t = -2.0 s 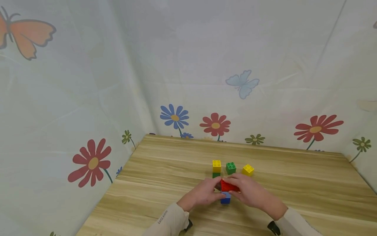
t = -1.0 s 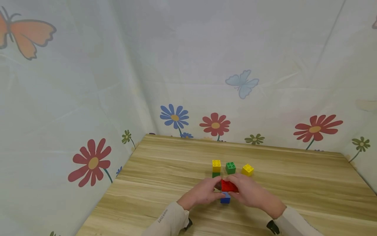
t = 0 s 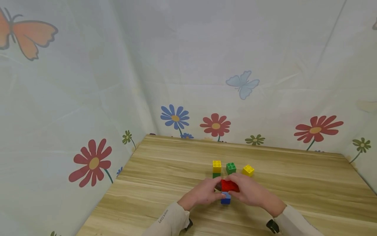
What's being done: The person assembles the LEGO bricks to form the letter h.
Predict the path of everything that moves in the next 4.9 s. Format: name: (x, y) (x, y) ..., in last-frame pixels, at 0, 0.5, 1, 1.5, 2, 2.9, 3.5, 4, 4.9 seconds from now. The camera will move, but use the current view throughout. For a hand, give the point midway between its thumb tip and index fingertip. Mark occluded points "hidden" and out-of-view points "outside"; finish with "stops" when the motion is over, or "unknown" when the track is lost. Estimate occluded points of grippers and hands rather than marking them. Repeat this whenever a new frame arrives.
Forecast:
long red brick: (230, 186) (230, 186) (230, 186) (231, 186) (231, 186) (231, 186) (226, 186) (223, 186) (220, 187)
blue brick stack: (226, 198) (226, 198) (226, 198) (226, 198) (225, 198) (226, 198) (221, 198) (218, 199) (215, 200)
left hand: (222, 189) (222, 189) (223, 189) (223, 189) (222, 189) (223, 189) (218, 188) (217, 189) (214, 188)
right hand: (221, 185) (222, 185) (222, 185) (222, 185) (222, 186) (221, 185) (227, 174) (227, 170) (216, 164)

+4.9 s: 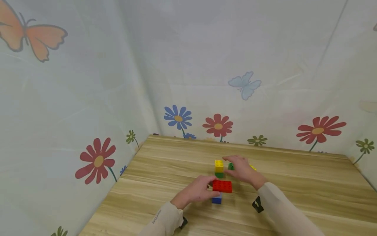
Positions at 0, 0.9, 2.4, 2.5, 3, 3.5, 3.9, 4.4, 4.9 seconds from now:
long red brick: (222, 186) (222, 186) (223, 186) (223, 186) (224, 186) (225, 184) (226, 183) (228, 185) (230, 185)
blue brick stack: (217, 199) (217, 199) (217, 200) (217, 200) (218, 199) (220, 198) (222, 198) (224, 199) (225, 199)
yellow-and-green brick stack: (219, 169) (219, 170) (239, 185) (240, 186) (242, 190) (241, 192) (240, 192) stops
left hand: (216, 187) (216, 187) (223, 186) (223, 187) (224, 186) (225, 184) (228, 183) (230, 185) (232, 184)
right hand: (218, 164) (215, 165) (233, 180) (234, 181) (237, 185) (235, 186) (234, 188) stops

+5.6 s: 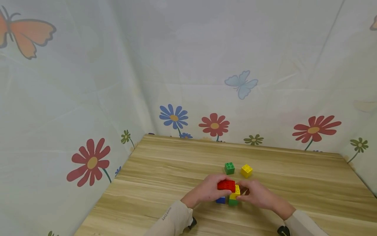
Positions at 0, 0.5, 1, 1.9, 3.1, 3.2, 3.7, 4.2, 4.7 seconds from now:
right hand: (229, 191) (229, 192) (229, 192) (229, 192) (229, 191) (229, 191) (229, 191) (229, 192) (240, 180)

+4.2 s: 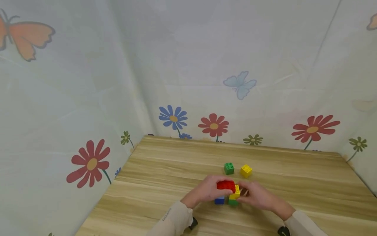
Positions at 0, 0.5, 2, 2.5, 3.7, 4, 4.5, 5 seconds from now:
square yellow brick: (246, 171) (246, 171) (246, 171) (249, 172) (238, 173) (231, 175) (224, 177) (222, 178)
left hand: (229, 185) (222, 185) (222, 187) (220, 188) (219, 185) stops
right hand: (229, 192) (239, 180) (240, 170) (242, 169) (231, 170) (225, 172) (218, 175) (216, 177)

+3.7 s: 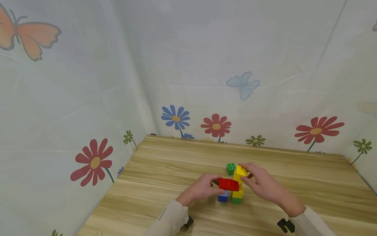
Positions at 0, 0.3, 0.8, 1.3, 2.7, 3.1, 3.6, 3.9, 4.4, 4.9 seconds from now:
square yellow brick: (240, 174) (234, 176) (227, 178) stops
right hand: (233, 170) (228, 172) (220, 175) (219, 177) stops

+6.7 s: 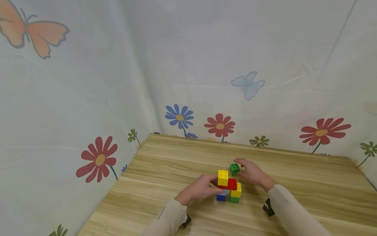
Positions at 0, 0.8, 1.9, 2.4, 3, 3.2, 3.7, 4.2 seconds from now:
square green brick: (234, 169) (236, 171) (241, 167) (241, 167) (234, 166) (231, 167) (227, 168) (225, 169)
right hand: (230, 165) (231, 168) (235, 165) (234, 164) (227, 164) (225, 164) (220, 166) (219, 168)

